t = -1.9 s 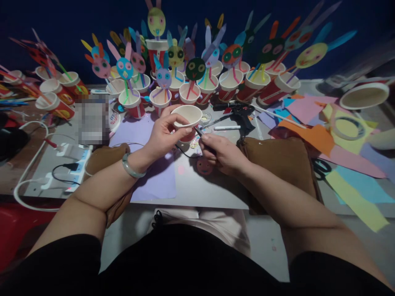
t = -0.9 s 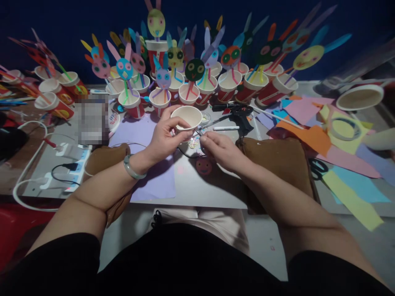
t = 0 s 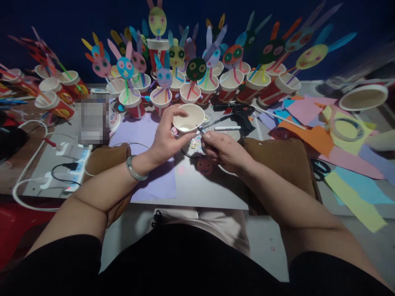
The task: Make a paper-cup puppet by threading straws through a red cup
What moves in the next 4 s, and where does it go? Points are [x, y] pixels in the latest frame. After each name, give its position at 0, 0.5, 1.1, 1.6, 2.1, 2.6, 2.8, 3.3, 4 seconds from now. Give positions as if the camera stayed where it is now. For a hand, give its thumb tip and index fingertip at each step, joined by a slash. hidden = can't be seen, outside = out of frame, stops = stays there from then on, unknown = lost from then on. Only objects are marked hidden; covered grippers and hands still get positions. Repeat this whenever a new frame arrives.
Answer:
red paper cup: [188, 122] [187, 123] [186, 123] [187, 123] [187, 123] [188, 123] [187, 123] [184, 123] [195, 135]
small black-handled scissors: [203, 136] [203, 136] [206, 137] [206, 138] [206, 138] [206, 140] [205, 139] [205, 138] [226, 126]
left hand: [197, 135]/[187, 114] [200, 140]/[189, 115] [199, 141]/[186, 110] [200, 142]/[184, 107] [199, 143]/[185, 106] [199, 148]/[185, 107] [199, 146]/[185, 107] [199, 138]/[184, 111] [199, 131]/[202, 127]
right hand: [202, 131]/[206, 143] [204, 132]/[206, 145] [206, 134]/[210, 140] [206, 132]/[208, 145] [204, 136]/[207, 140] [205, 132]/[206, 146] [202, 137]/[207, 145] [206, 132]/[207, 144] [211, 127]/[214, 123]

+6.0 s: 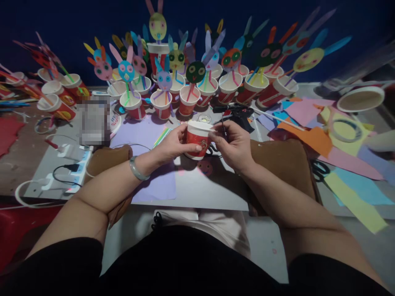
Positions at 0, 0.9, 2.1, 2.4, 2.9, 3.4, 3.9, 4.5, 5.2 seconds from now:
red paper cup: [199, 139] [192, 127] [193, 127] [193, 127] [193, 128] [194, 129] [191, 130] [190, 125] [189, 124]
small black-handled scissors: [223, 132] [203, 141] [203, 140] [203, 139] [202, 141] [201, 141] [200, 142] [198, 138] [198, 140]
left hand: [205, 148]/[201, 129] [197, 138]/[190, 117] [198, 139]/[190, 116] [198, 140]/[190, 115] [198, 139]/[191, 116] [199, 140]/[191, 119] [199, 136]/[181, 130] [195, 137]/[184, 134] [190, 133]/[185, 135]
right hand: [208, 131]/[213, 131] [203, 140]/[207, 153] [202, 139]/[207, 152] [202, 139]/[207, 152] [203, 138]/[208, 151] [203, 138]/[207, 151] [199, 140]/[204, 152] [196, 140]/[203, 152] [195, 139]/[202, 150]

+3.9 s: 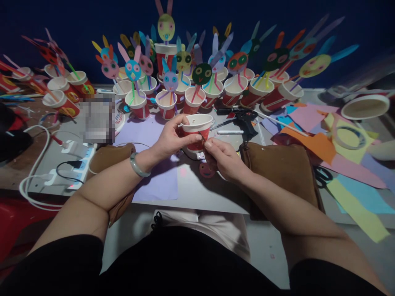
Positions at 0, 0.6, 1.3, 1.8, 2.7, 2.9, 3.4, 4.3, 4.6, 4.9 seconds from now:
red paper cup: [196, 132] [194, 127] [194, 125] [195, 125] [194, 123] [196, 122] [192, 124] [190, 126] [191, 130] [191, 132]
small black-handled scissors: [204, 144] [202, 140] [202, 141] [203, 141] [207, 141] [208, 140] [210, 140] [209, 139] [212, 140] [213, 140]
left hand: [204, 137]/[185, 131] [199, 138]/[188, 135] [194, 135]/[189, 136] [197, 136]/[191, 138] [200, 137]/[192, 130] [202, 141]/[188, 104] [201, 143]/[194, 109] [202, 143]/[194, 112] [199, 131]/[201, 121] [194, 127]/[201, 127]
right hand: [205, 141]/[208, 153] [201, 141]/[207, 154] [200, 140]/[206, 151] [201, 139]/[207, 152] [203, 143]/[207, 147] [205, 143]/[205, 146] [207, 141]/[207, 142] [208, 139]/[212, 145] [212, 136]/[218, 148] [214, 139]/[218, 150]

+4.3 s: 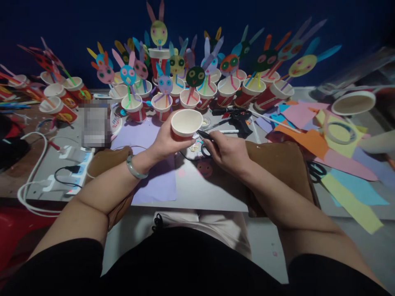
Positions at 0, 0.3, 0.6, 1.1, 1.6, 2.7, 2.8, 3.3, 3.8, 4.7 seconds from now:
left hand: [198, 143]/[189, 114] [193, 131]/[196, 122] [189, 128]/[196, 128] [193, 138]/[193, 114] [195, 140]/[188, 112] [195, 144]/[195, 120] [197, 146]/[193, 115] [199, 150]/[193, 115] [200, 149]/[191, 119] [201, 150]/[192, 120]
right hand: [203, 139]/[208, 145] [207, 137]/[213, 147] [208, 139]/[213, 150] stops

